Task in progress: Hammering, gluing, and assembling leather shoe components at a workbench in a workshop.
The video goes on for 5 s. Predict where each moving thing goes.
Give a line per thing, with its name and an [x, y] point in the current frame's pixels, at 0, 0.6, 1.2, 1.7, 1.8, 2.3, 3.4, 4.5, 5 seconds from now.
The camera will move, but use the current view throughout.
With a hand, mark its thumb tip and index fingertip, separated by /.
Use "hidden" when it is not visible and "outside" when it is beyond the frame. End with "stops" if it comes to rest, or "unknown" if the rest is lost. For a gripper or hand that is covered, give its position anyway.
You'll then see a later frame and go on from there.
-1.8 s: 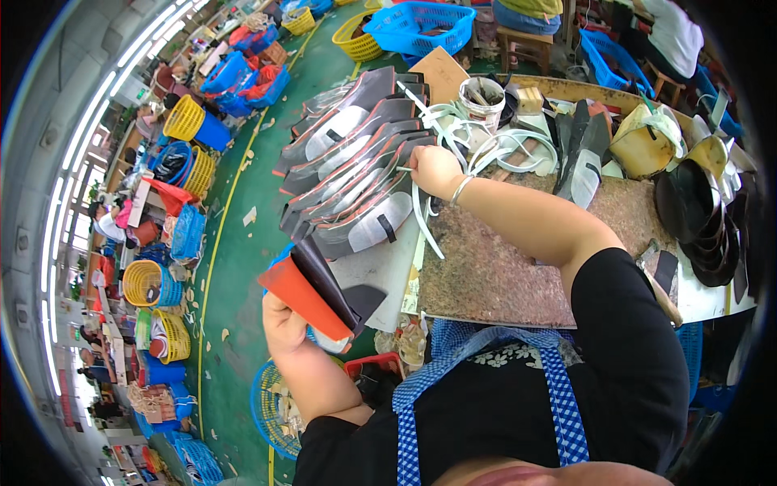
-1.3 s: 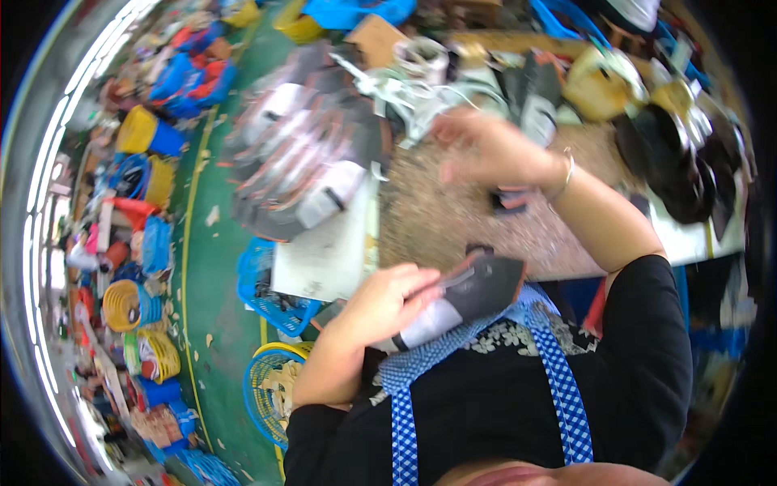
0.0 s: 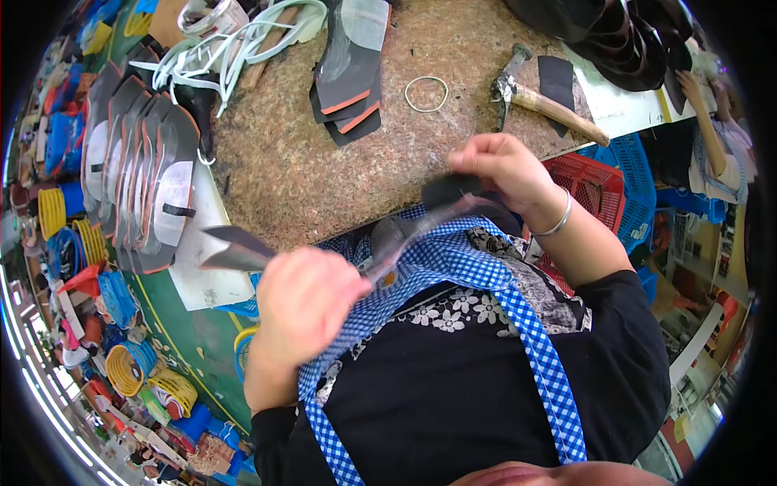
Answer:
wooden-handled hammer: [535, 102] [535, 102] [535, 87] [498, 154] [495, 161] [479, 145] [457, 147] [402, 182] [363, 180]
gray shoe upper with orange edging: [370, 253] [361, 235] [369, 214] [383, 214] [385, 216] [372, 212] [386, 214] [376, 222] [369, 222]
left hand: [364, 290]/[351, 279] [337, 214]/[330, 207] [423, 177]/[426, 155] [423, 172]/[435, 149] [424, 173]/[437, 150] [429, 180]/[437, 164] [393, 199]/[400, 185] [362, 216]/[370, 198] [344, 224]/[344, 209]
right hand: [456, 156]/[464, 165] [449, 189]/[445, 172] [551, 103]/[543, 79] [502, 179]/[516, 165] [500, 184]/[514, 167] [483, 170]/[501, 149] [464, 183]/[479, 162] [423, 205]/[436, 186] [406, 206]/[418, 185]

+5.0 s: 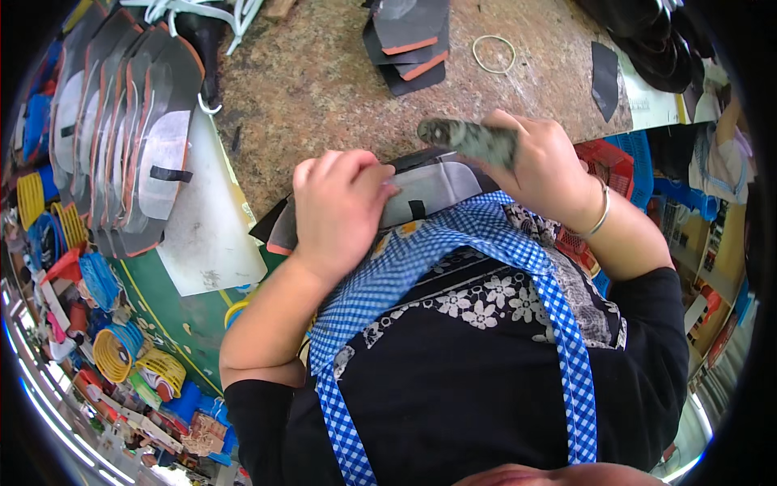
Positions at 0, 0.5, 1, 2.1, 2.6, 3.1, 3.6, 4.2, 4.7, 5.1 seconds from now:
wooden-handled hammer: [476, 141] [436, 121] [421, 165] [345, 171] [324, 186] [449, 51] [524, 31] outside [156, 160] [161, 141]
gray shoe upper with orange edging: [419, 188] [415, 191] [399, 200] [380, 200] [378, 202] [412, 183] [433, 80] [508, 10] stops
gray shoe upper with orange edging: [164, 156] [164, 156] [164, 156] [164, 156] [164, 156] [164, 156] [164, 156] [190, 158] [187, 316] [165, 381]
left hand: [386, 189]/[389, 172] [366, 199]/[372, 180] [328, 199]/[340, 183] [300, 197]/[294, 183] [306, 213]/[297, 199] [322, 184]/[312, 167] [216, 182]/[178, 154] [190, 176]/[166, 165] [182, 311]/[157, 300] [189, 418]/[163, 402]
right hand: [467, 173]/[484, 151] [427, 161]/[448, 135] [404, 180]/[422, 156] [346, 189]/[368, 154] [344, 185]/[347, 160] [420, 92]/[432, 81] [489, 92]/[498, 67] [279, 3]/outside [172, 182]/[183, 158] [162, 172]/[186, 152]

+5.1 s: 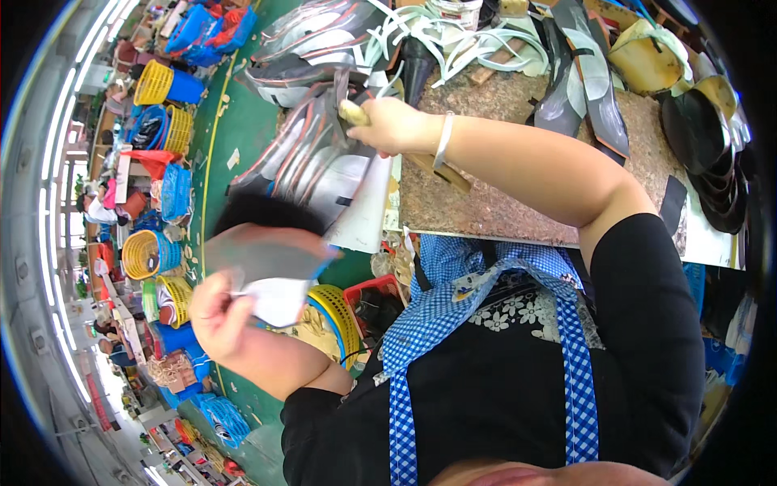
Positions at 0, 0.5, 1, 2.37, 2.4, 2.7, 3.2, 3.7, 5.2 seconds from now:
wooden-handled hammer: [358, 115] [590, 185] [617, 242] [594, 224] [599, 218] [589, 227] [563, 240] [548, 244] [516, 222]
gray shoe upper with orange edging: [270, 261] [500, 236] [531, 238] [532, 240] [531, 239] [532, 242] [519, 235] [511, 237] [497, 244]
left hand: [252, 307]/[243, 278] [504, 226]/[517, 204] [563, 220]/[579, 209] [537, 228]/[550, 215] [536, 228]/[549, 216] [530, 225]/[546, 214] [511, 225]/[523, 215] [498, 226]/[507, 213] [454, 234]/[467, 223]
right hand: [348, 136]/[369, 135] [571, 233]/[578, 204] [618, 252]/[623, 240] [589, 241]/[606, 235] [591, 236]/[608, 229] [578, 243]/[595, 234] [565, 244]/[581, 237] [550, 245]/[567, 233] [506, 236]/[525, 222]

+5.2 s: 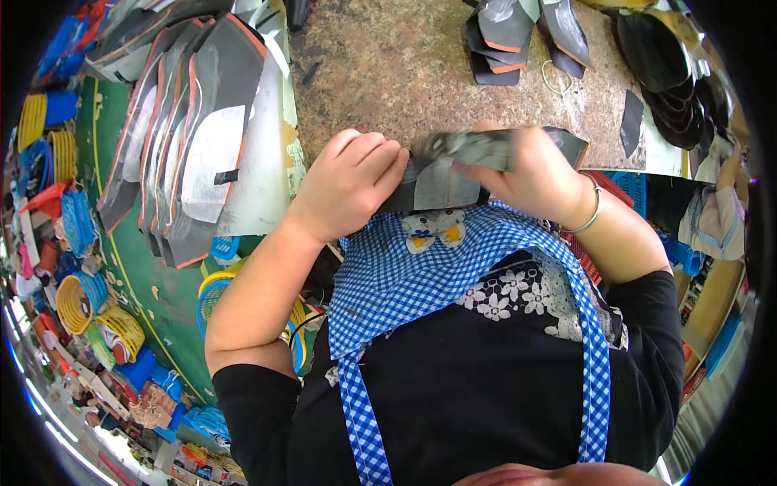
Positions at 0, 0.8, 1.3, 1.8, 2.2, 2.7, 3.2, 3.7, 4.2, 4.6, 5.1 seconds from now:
wooden-handled hammer: [471, 148] [421, 157] [395, 146] [502, 59] [722, 186] [664, 106] [200, 67] [197, 86] [545, 101] [593, 137] [563, 116]
gray shoe upper with orange edging: [449, 180] [442, 184] [441, 183] [468, 171] [586, 114] [480, 12] stops
gray shoe upper with orange edging: [212, 156] [212, 156] [212, 156] [212, 156] [212, 156] [212, 156] [204, 187] outside [430, 183] [486, 161] [480, 160]
left hand: [387, 176]/[401, 158] [362, 170]/[357, 149] [362, 177]/[359, 164] [441, 199]/[461, 148] [574, 126]/[624, 58] [334, 2]/outside [246, 137]/[226, 131] [171, 453]/[143, 432] [460, 165]/[461, 145] [510, 132]/[521, 111] [509, 140]/[519, 121]
right hand: [460, 168]/[483, 147] [422, 172]/[434, 147] [397, 167]/[423, 141] [476, 82]/[497, 83] [723, 172]/[714, 160] [658, 99]/[649, 94] [222, 85]/[228, 58] [222, 96]/[228, 73] [518, 156]/[527, 125] [576, 150]/[589, 142] [565, 137]/[582, 128]

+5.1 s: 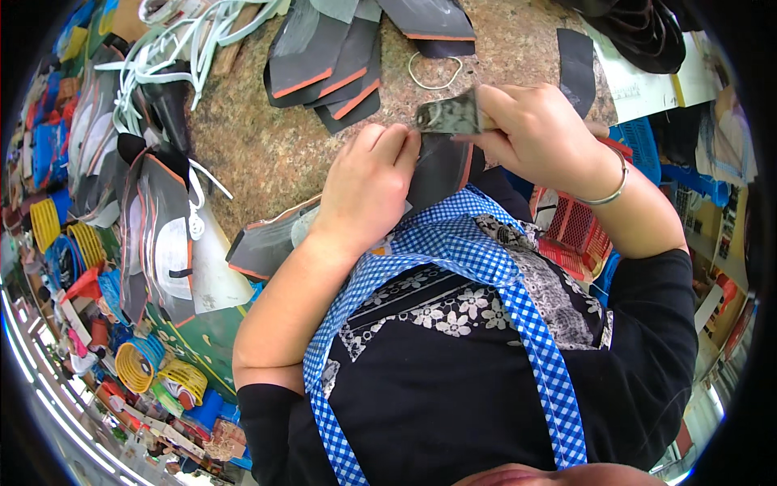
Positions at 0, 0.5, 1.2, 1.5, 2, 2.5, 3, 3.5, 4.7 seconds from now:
wooden-handled hammer: [454, 115] [442, 132] [427, 149] [401, 193] [375, 217] [335, 232] [311, 245] [293, 223] [560, 38]
gray shoe upper with orange edging: [364, 209] [378, 208] [370, 213] [360, 220] [350, 231] [333, 246] [330, 250] [322, 247] [350, 236]
left hand: [407, 165]/[413, 139] [392, 179]/[394, 158] [351, 198]/[359, 178] [351, 203]/[346, 185] [329, 226]/[328, 212] [309, 236]/[303, 224] [285, 240]/[278, 232] [266, 251]/[262, 238] [330, 248]/[324, 208]
right hand: [465, 140]/[487, 118] [450, 151]/[472, 127] [423, 177]/[441, 155] [407, 196]/[427, 173] [381, 213]/[398, 189] [343, 230]/[352, 203] [314, 233]/[324, 206] [313, 232]/[300, 213] [518, 31]/[515, 46]

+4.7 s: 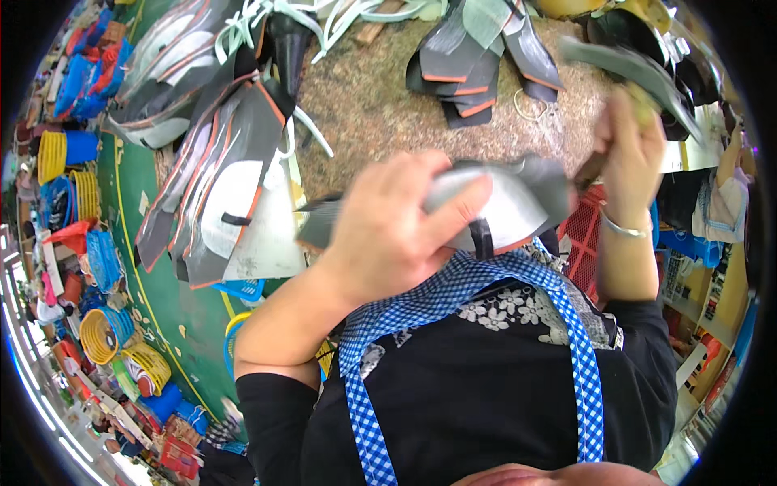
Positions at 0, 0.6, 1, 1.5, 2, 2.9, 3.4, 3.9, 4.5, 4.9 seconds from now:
wooden-handled hammer: [631, 103] [634, 115] [339, 61] [222, 58] [230, 91] [276, 125] [495, 133] [585, 167] [556, 167] [561, 172]
gray shoe upper with orange edging: [474, 209] [481, 12] stops
gray shoe upper with orange edging: [231, 200] [231, 200] [237, 188] [170, 198] [142, 249] [162, 415] [414, 236] [463, 209] [463, 205] [460, 202]
gray shoe upper with orange edging: hidden hidden hidden hidden [181, 156] [230, 142] [236, 155] stops
left hand: [443, 220]/[482, 169] [332, 64]/[306, 40] [244, 164]/[225, 165] [196, 200]/[176, 204] [122, 246]/[128, 200] [123, 437]/[134, 443] [427, 214]/[424, 188] [491, 161]/[493, 146] [489, 175]/[495, 164] [480, 171]/[487, 159]
right hand: [611, 94]/[605, 102] [618, 109]/[613, 111] [324, 89]/[350, 74] [182, 107]/[219, 84] [209, 144]/[230, 96] [234, 122]/[253, 100] [473, 186]/[481, 159] [566, 169]/[574, 154] [553, 188]/[550, 177] [549, 187]/[553, 171]

